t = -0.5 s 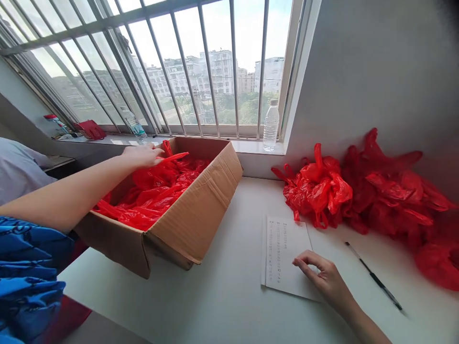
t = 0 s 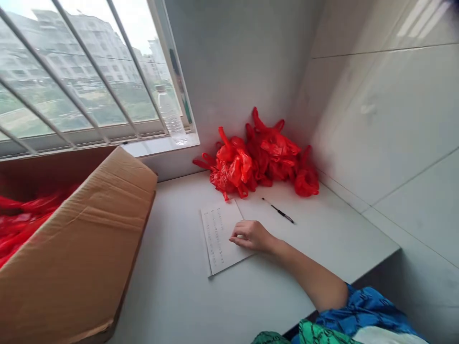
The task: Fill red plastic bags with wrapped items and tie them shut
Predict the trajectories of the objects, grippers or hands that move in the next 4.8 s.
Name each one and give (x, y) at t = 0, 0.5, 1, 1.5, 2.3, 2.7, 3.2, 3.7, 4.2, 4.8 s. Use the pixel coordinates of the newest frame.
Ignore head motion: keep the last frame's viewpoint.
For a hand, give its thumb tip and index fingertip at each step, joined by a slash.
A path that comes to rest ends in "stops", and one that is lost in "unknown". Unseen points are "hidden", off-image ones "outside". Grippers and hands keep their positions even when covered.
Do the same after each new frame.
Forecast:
red plastic bag: (306, 181) (309, 180) (295, 185) (210, 242) (213, 242) (217, 242) (219, 244) (223, 245) (224, 246) (209, 272)
right hand: (232, 239)/(236, 243) (298, 187)/(309, 182) (305, 183)/(298, 177) (244, 225)/(239, 222) (244, 223)/(248, 224) (230, 234)/(237, 232) (241, 236)/(238, 238) (231, 243)/(236, 237) (245, 229)/(245, 219) (272, 242)/(272, 233)

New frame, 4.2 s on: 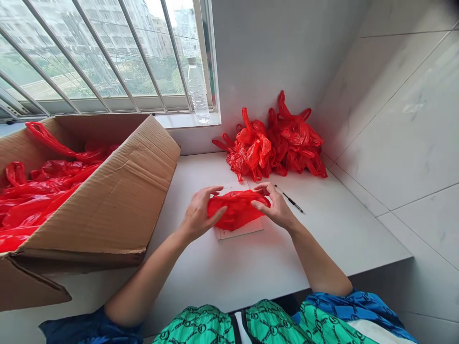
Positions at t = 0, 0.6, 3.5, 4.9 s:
left hand: (222, 204)/(222, 193) (207, 211)/(210, 218) (217, 233)/(207, 229) (199, 236)/(193, 238)
right hand: (255, 201)/(255, 193) (285, 206)/(287, 196) (255, 223)/(247, 196) (262, 226)/(241, 190)

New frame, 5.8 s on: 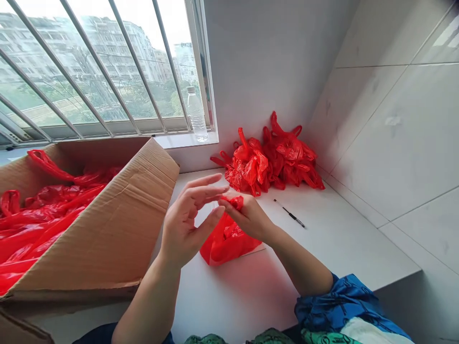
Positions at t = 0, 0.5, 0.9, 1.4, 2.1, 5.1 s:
left hand: (222, 209)/(219, 191) (236, 206)/(239, 214) (226, 192)/(232, 196) (231, 200)/(237, 202) (198, 225)/(198, 214) unknown
right hand: (220, 203)/(210, 199) (246, 177)/(232, 187) (235, 204)/(239, 208) (239, 207)/(248, 208) (273, 232)/(268, 219) (254, 235)/(256, 243)

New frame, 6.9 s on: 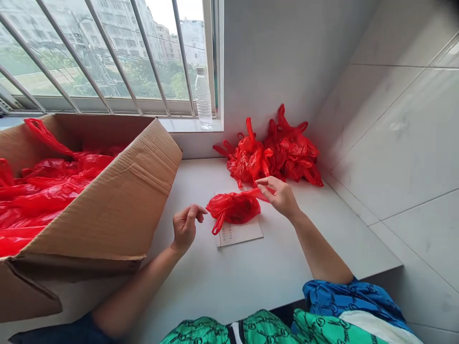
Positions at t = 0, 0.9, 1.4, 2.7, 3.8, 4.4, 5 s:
red plastic bag: (235, 207) (236, 211) (259, 190) (236, 213) (234, 208) (236, 206) (241, 216)
left hand: (197, 205)/(207, 213) (230, 201)/(233, 197) (216, 188)/(219, 183) (227, 203)/(229, 205) (216, 195)/(216, 195) (213, 192)/(210, 186) (220, 222)/(223, 225)
right hand: (260, 188)/(256, 184) (243, 203)/(241, 199) (272, 183)/(269, 179) (249, 205)/(245, 202) (258, 196)/(262, 201) (264, 190)/(267, 186) (268, 206)/(266, 205)

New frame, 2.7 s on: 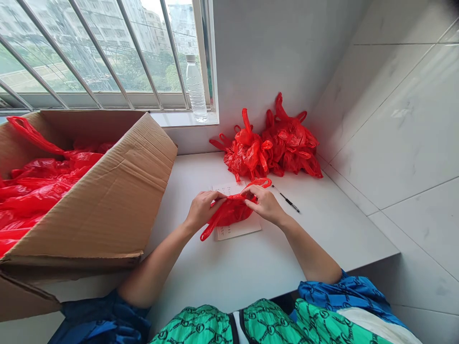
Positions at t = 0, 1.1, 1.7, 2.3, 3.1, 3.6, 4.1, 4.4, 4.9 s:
red plastic bag: (232, 209) (230, 204) (231, 202) (234, 213) (236, 219) (233, 218) (233, 220) (233, 219) (235, 214)
left hand: (223, 199)/(225, 201) (211, 192)/(212, 191) (207, 189)/(205, 183) (213, 220)/(216, 223) (233, 221)/(225, 232) (228, 222)/(220, 225) (222, 232)/(218, 222) (224, 224)/(218, 220) (227, 221)/(226, 199)
right hand: (246, 200)/(242, 198) (254, 191)/(259, 195) (260, 185)/(263, 181) (262, 202)/(260, 200) (247, 219)/(245, 214) (246, 218)/(243, 214) (247, 228)/(247, 217) (245, 221)/(245, 216) (243, 223)/(239, 199)

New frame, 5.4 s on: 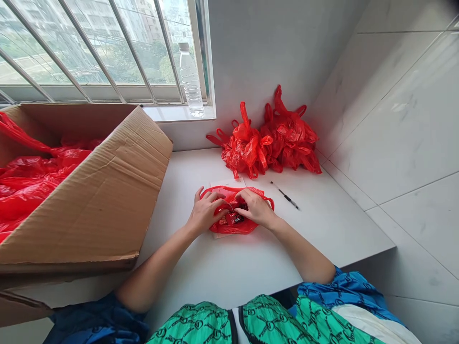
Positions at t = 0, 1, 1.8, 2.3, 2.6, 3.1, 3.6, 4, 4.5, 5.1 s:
red plastic bag: (233, 212) (232, 217) (233, 216) (231, 214) (232, 214) (231, 213) (236, 214) (230, 206) (225, 201) (224, 203)
left hand: (227, 208)/(227, 205) (228, 202)/(225, 206) (223, 200)/(218, 210) (222, 227)/(224, 204) (226, 219)/(222, 209) (225, 220)/(224, 205) (209, 250)/(211, 229) (185, 186)/(186, 187) (216, 169)/(224, 153) (221, 175)/(221, 160)
right hand: (236, 209)/(235, 201) (234, 205)/(232, 201) (236, 203)/(235, 195) (238, 213)/(234, 202) (240, 216)/(236, 203) (242, 223)/(235, 201) (276, 211)/(280, 200) (270, 164)/(272, 165) (225, 172)/(224, 151) (232, 159)/(226, 160)

